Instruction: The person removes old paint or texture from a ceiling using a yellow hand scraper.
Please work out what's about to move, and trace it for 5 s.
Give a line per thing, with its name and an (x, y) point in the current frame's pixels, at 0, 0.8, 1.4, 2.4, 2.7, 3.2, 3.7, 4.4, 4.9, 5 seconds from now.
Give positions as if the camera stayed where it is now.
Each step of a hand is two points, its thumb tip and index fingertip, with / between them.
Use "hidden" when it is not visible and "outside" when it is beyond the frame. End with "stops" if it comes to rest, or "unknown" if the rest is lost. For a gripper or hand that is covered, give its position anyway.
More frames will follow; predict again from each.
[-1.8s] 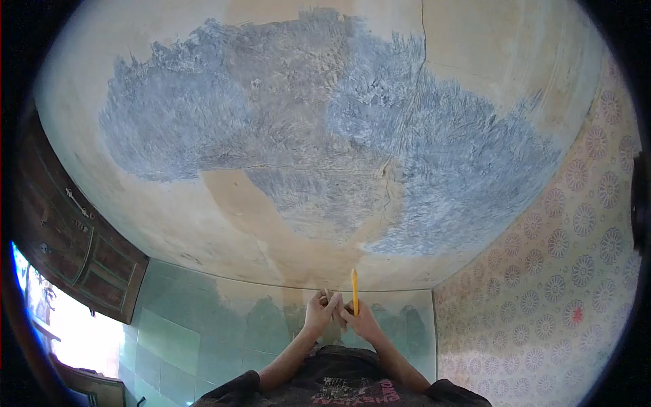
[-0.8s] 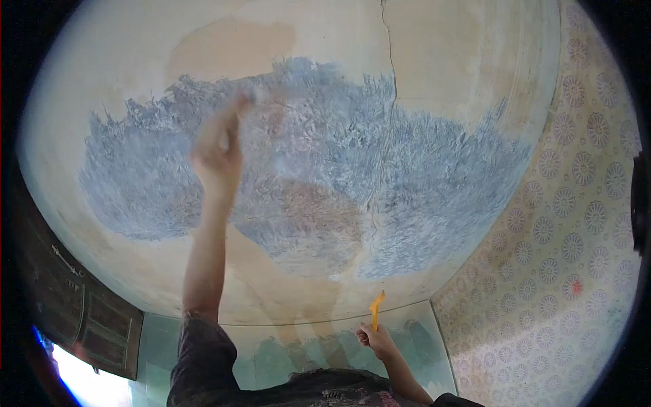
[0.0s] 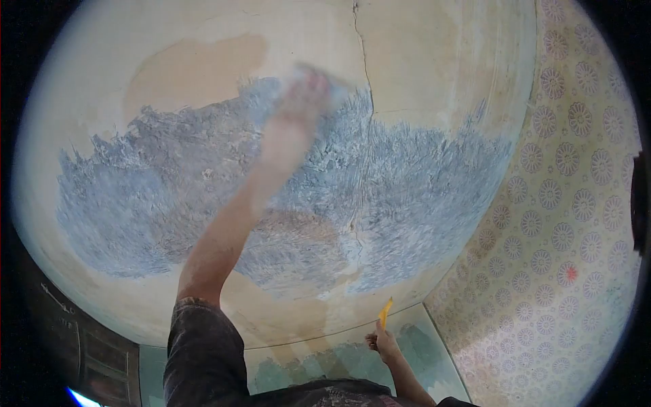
yellow hand scraper: (384, 313) (362, 338) (334, 332) (333, 336) (355, 347) (360, 341) (328, 308) (323, 312) (334, 231) (340, 187)
folded sandpaper piece: (319, 81) (319, 285) (132, 132) (334, 170) (329, 314) (300, 355) (294, 342) (274, 322) (277, 262) (292, 230)
left hand: (311, 111)/(326, 88) (311, 289)/(319, 280) (133, 153)/(125, 138) (328, 186)/(344, 176) (322, 305)/(331, 306) (289, 345)/(295, 343) (283, 334)/(293, 332) (266, 311)/(276, 309) (285, 264)/(286, 248) (293, 230)/(299, 202)
right hand: (377, 321)/(369, 334) (365, 345)/(355, 352) (335, 345)/(329, 350) (334, 345)/(330, 352) (355, 356)/(354, 365) (359, 349)/(362, 352) (327, 326)/(331, 326) (314, 327)/(318, 323) (334, 258)/(345, 228) (341, 219)/(350, 185)

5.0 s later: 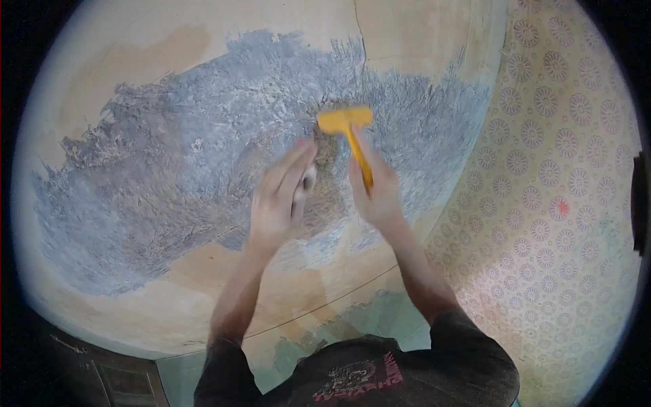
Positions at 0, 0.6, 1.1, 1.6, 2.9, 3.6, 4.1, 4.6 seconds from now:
yellow hand scraper: (349, 132) (358, 63) (361, 55) (361, 52) (360, 53) (358, 53) (353, 58) (351, 62)
folded sandpaper piece: (307, 183) (343, 107) (351, 105) hidden (350, 98) hidden hidden hidden
left hand: (306, 185)/(312, 152) (338, 104)/(347, 67) (343, 101)/(350, 68) (345, 98)/(351, 66) (343, 94)/(348, 64) (332, 97)/(346, 66) (326, 104)/(339, 72) (322, 105)/(338, 77)
right hand: (354, 165)/(359, 128) (356, 91)/(353, 61) (362, 88)/(359, 55) (358, 86)/(357, 52) (358, 86)/(355, 55) (356, 84)/(354, 54) (350, 87)/(347, 57) (346, 91)/(348, 60)

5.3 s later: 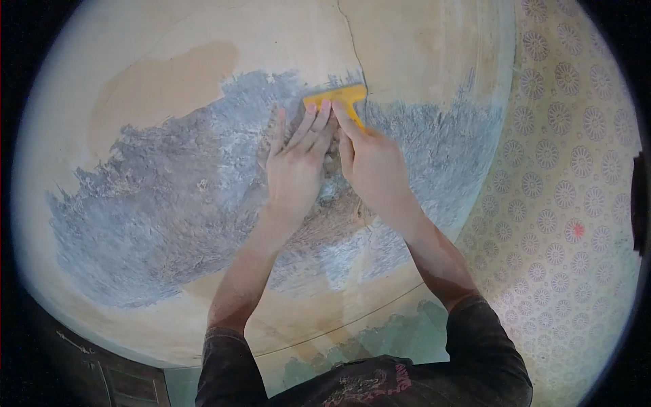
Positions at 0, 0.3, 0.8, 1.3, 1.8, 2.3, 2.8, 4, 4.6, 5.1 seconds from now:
yellow hand scraper: (344, 105) (340, 105) (338, 100) (360, 104) (357, 89) (363, 89) (365, 89) (366, 94) (378, 102) (382, 95)
folded sandpaper piece: hidden hidden (324, 157) (346, 147) (346, 133) (353, 131) (354, 132) (354, 135) (367, 141) (371, 135)
left hand: (317, 144)/(331, 120) (311, 144)/(327, 119) (310, 144)/(323, 120) (332, 143)/(345, 103) (332, 128)/(345, 92) (338, 127)/(351, 93) (341, 126)/(350, 93) (339, 133)/(352, 97) (350, 137)/(365, 100) (355, 129)/(371, 89)
right hand: (344, 137)/(339, 104) (337, 139)/(335, 104) (340, 135)/(334, 99) (373, 127)/(370, 105) (367, 110)/(367, 93) (370, 112)/(371, 93) (372, 110)/(371, 90) (378, 111)/(374, 96) (388, 120)/(383, 104) (390, 117)/(383, 98)

